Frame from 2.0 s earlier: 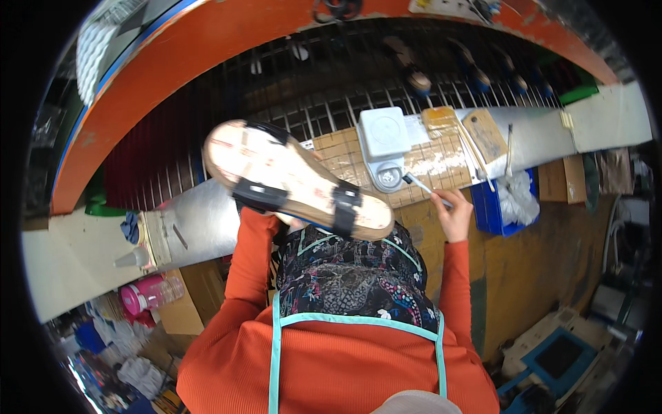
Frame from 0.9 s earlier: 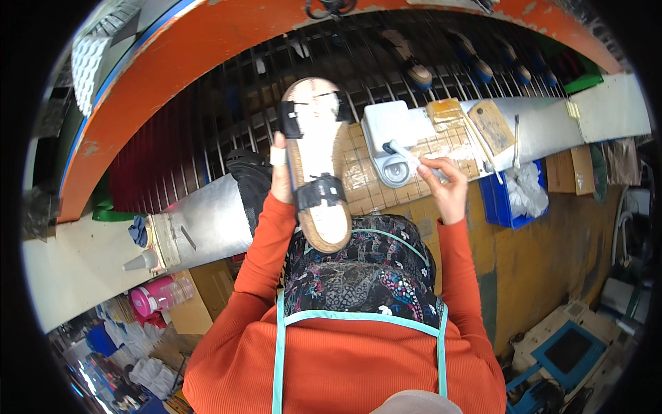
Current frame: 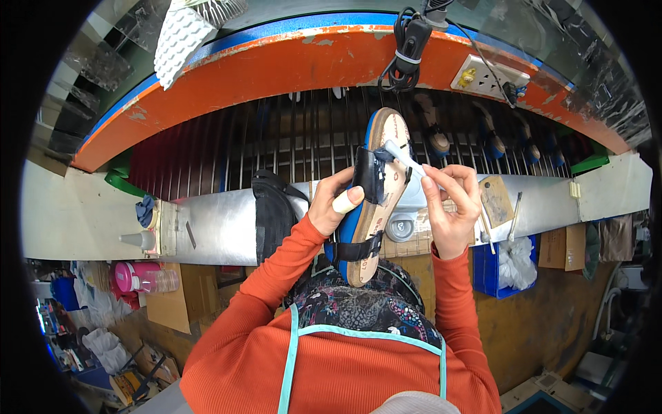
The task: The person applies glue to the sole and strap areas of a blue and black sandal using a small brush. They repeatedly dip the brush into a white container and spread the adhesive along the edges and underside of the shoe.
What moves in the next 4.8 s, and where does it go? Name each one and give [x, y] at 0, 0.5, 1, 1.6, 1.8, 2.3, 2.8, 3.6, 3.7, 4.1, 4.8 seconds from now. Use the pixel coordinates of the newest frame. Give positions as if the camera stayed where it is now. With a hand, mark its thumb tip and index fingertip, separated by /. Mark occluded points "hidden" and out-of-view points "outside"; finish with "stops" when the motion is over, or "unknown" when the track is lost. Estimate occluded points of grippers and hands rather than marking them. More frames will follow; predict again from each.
black-strapped sandal on blue last: [372, 197] [372, 195] [370, 195] [347, 198] [342, 198] [342, 194] [342, 182] [347, 193] [346, 190] [346, 189] [338, 186]
small white glue brush: [409, 161] [412, 171] [406, 188] [378, 204] [373, 189] [375, 190] [377, 208] [387, 180] [386, 174] [378, 201] [375, 221]
left hand: [363, 192]/[372, 175] [360, 184]/[371, 176] [351, 167]/[370, 175] [320, 158]/[351, 165] [319, 162]/[349, 173] [324, 160]/[343, 173] [321, 148]/[339, 159] [330, 155]/[349, 166] [331, 155]/[350, 166] [325, 153]/[343, 159] [319, 150]/[338, 156]
right hand: [422, 181]/[428, 167] [424, 183]/[427, 171] [424, 197]/[426, 185] [390, 216]/[391, 204] [384, 204]/[387, 192] [388, 201]/[388, 188] [392, 216]/[390, 204] [398, 193]/[400, 181] [398, 188]/[401, 175] [392, 210]/[392, 199] [392, 227]/[389, 216]

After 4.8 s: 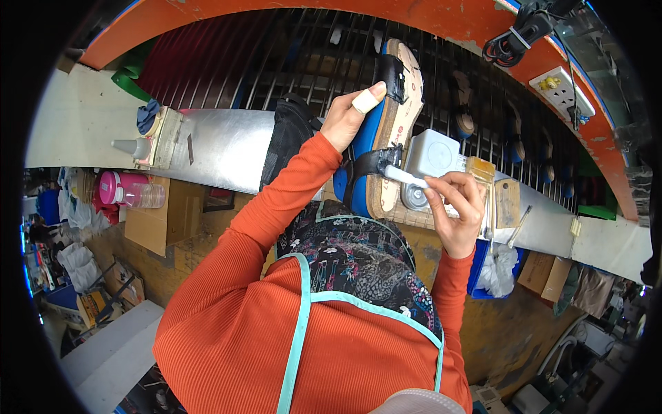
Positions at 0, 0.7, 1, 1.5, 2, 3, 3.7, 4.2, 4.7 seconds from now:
black-strapped sandal on blue last: [382, 131] [384, 129] [387, 136] [361, 129] [354, 141] [360, 146] [353, 142] [353, 140] [346, 133]
small white glue brush: [412, 180] [418, 181] [438, 123] [408, 165] [457, 183] [434, 207] [459, 223] [443, 212] [434, 211]
left hand: [379, 86]/[388, 102] [369, 79]/[394, 96] [369, 88]/[394, 112] [339, 94]/[375, 101] [347, 129]/[371, 139] [354, 140]/[371, 152] [347, 138]/[364, 149] [341, 131]/[363, 146] [326, 102]/[369, 132]
right hand: [426, 193]/[429, 180] [427, 193]/[429, 182] [451, 138]/[453, 130] [416, 173]/[418, 164] [462, 189]/[457, 179] [442, 211]/[438, 203] [467, 225]/[463, 215] [444, 215]/[443, 216] [431, 209]/[432, 210]

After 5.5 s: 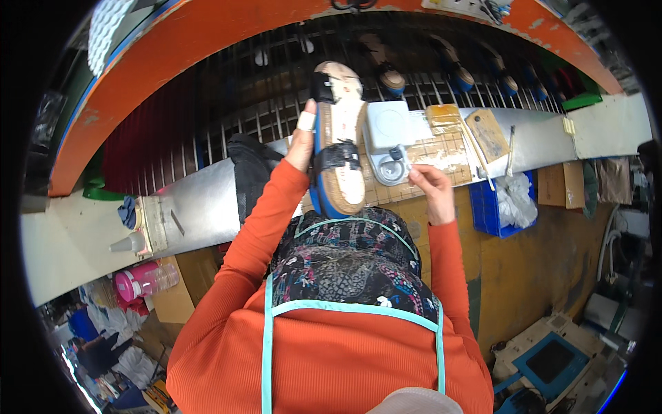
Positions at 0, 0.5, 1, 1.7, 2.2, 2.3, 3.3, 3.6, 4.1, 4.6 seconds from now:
black-strapped sandal on blue last: [337, 140] [319, 142] [318, 141] [312, 149] [283, 173] [267, 185] [264, 234] [300, 161] [319, 134] [302, 106]
small white glue brush: [410, 167] [389, 194] [380, 173] [373, 169] [343, 159] [339, 159] [322, 175] [362, 140] [384, 77] [412, 168]
left hand: [305, 99]/[338, 101] [313, 95]/[332, 107] [316, 98]/[327, 105] [311, 86]/[331, 105] [331, 127]/[353, 115] [345, 163]/[356, 129] [304, 164]/[367, 203] [312, 108]/[351, 104] [286, 111]/[333, 111] [278, 108]/[310, 115]
right hand: [411, 173]/[408, 168] [398, 205]/[401, 191] [390, 184]/[392, 170] [383, 178]/[382, 164] [357, 163]/[349, 149] [350, 163]/[342, 148] [341, 164]/[327, 155] [359, 148]/[352, 137] [396, 92]/[401, 82] [415, 173]/[418, 167]

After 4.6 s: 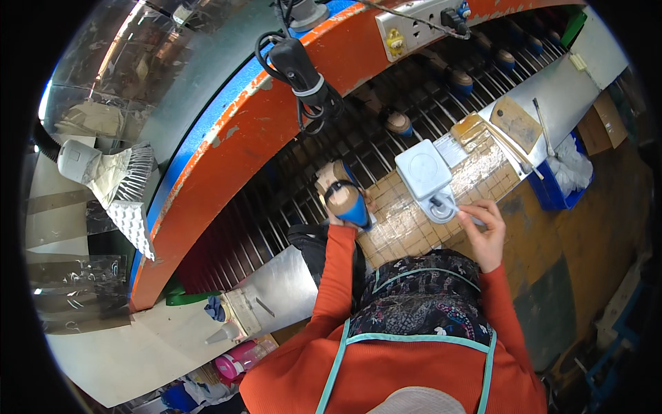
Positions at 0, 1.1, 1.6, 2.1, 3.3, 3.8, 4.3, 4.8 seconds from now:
black-strapped sandal on blue last: [342, 194] [316, 164] [305, 181] stops
black-strapped sandal on blue last: [391, 116] [391, 116] [391, 116] [391, 116] [391, 116] [391, 116] [391, 116] [396, 135]
small white glue brush: [457, 210] [482, 216] [444, 205] [425, 144] [423, 161] [420, 150] [421, 144] [410, 117]
left hand: [324, 192]/[355, 188] [307, 183]/[325, 178] [377, 234]/[395, 225] [384, 222]/[394, 217] [387, 206]/[395, 210] [376, 220]/[387, 222] [379, 224]/[387, 221] [389, 230]/[395, 227]
right hand: [462, 214]/[462, 208] [485, 224]/[487, 217] [452, 177]/[441, 182] [429, 130]/[426, 140] [425, 149]/[420, 161] [424, 136]/[419, 146] [429, 121]/[420, 138] [389, 152]/[389, 140]

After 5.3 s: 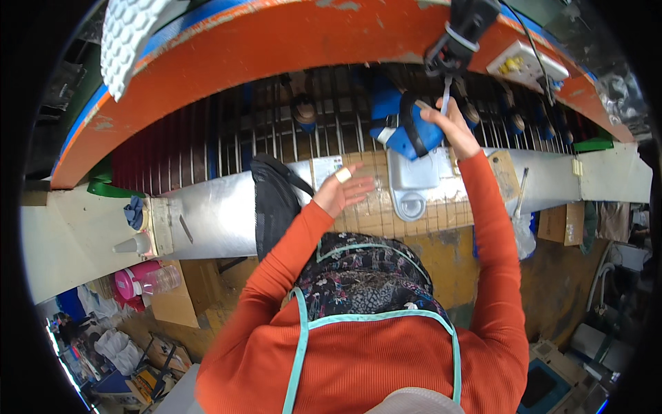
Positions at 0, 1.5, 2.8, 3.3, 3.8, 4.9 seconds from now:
black-strapped sandal on blue last: [403, 119] [258, 258] [226, 278] [218, 280] [220, 289] [280, 196]
small white glue brush: [446, 98] [423, 216] [421, 213] [421, 213] [421, 214] [419, 219]
left hand: [350, 167]/[363, 167] [199, 282]/[222, 204] [201, 277]/[195, 238] [195, 280]/[181, 234] [193, 275]/[188, 253] [301, 219]/[269, 161]
right hand: [421, 110]/[433, 98] [421, 217]/[423, 215] [419, 215]/[418, 212] [419, 213]/[419, 210] [421, 217]/[423, 214] [425, 223]/[423, 225]

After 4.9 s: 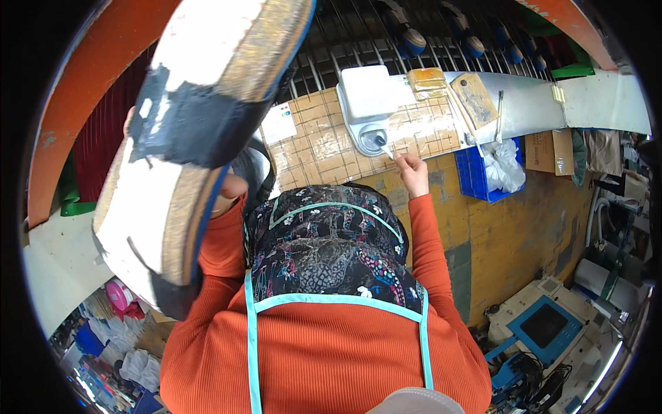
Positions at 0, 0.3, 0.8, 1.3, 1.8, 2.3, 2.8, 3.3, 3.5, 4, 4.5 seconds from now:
black-strapped sandal on blue last: [197, 145] [295, 137] [323, 112] [316, 106] [318, 102] [314, 102] [310, 104] [308, 103] [308, 106] [305, 103] [301, 98]
small white glue brush: [389, 152] [402, 134] [386, 99] [398, 33] [391, 56] [384, 62] [388, 48] [370, 112] [370, 99] [373, 89] [363, 88]
left hand: [227, 165]/[181, 114] [286, 112]/[270, 79] [311, 92]/[309, 69] [307, 101]/[314, 84] [306, 97]/[318, 79] [299, 93]/[304, 72] [304, 88]/[302, 66] [305, 92]/[310, 76] [304, 93]/[311, 77] [300, 92]/[311, 77] [294, 86]/[305, 70]
right hand: [396, 155]/[394, 157] [405, 139]/[407, 136] [386, 116]/[394, 95] [401, 53]/[413, 36] [401, 74]/[409, 53] [399, 77]/[398, 54] [396, 70]/[401, 49] [379, 127]/[383, 108] [377, 117]/[383, 98] [377, 104]/[383, 83] [378, 103]/[379, 85]

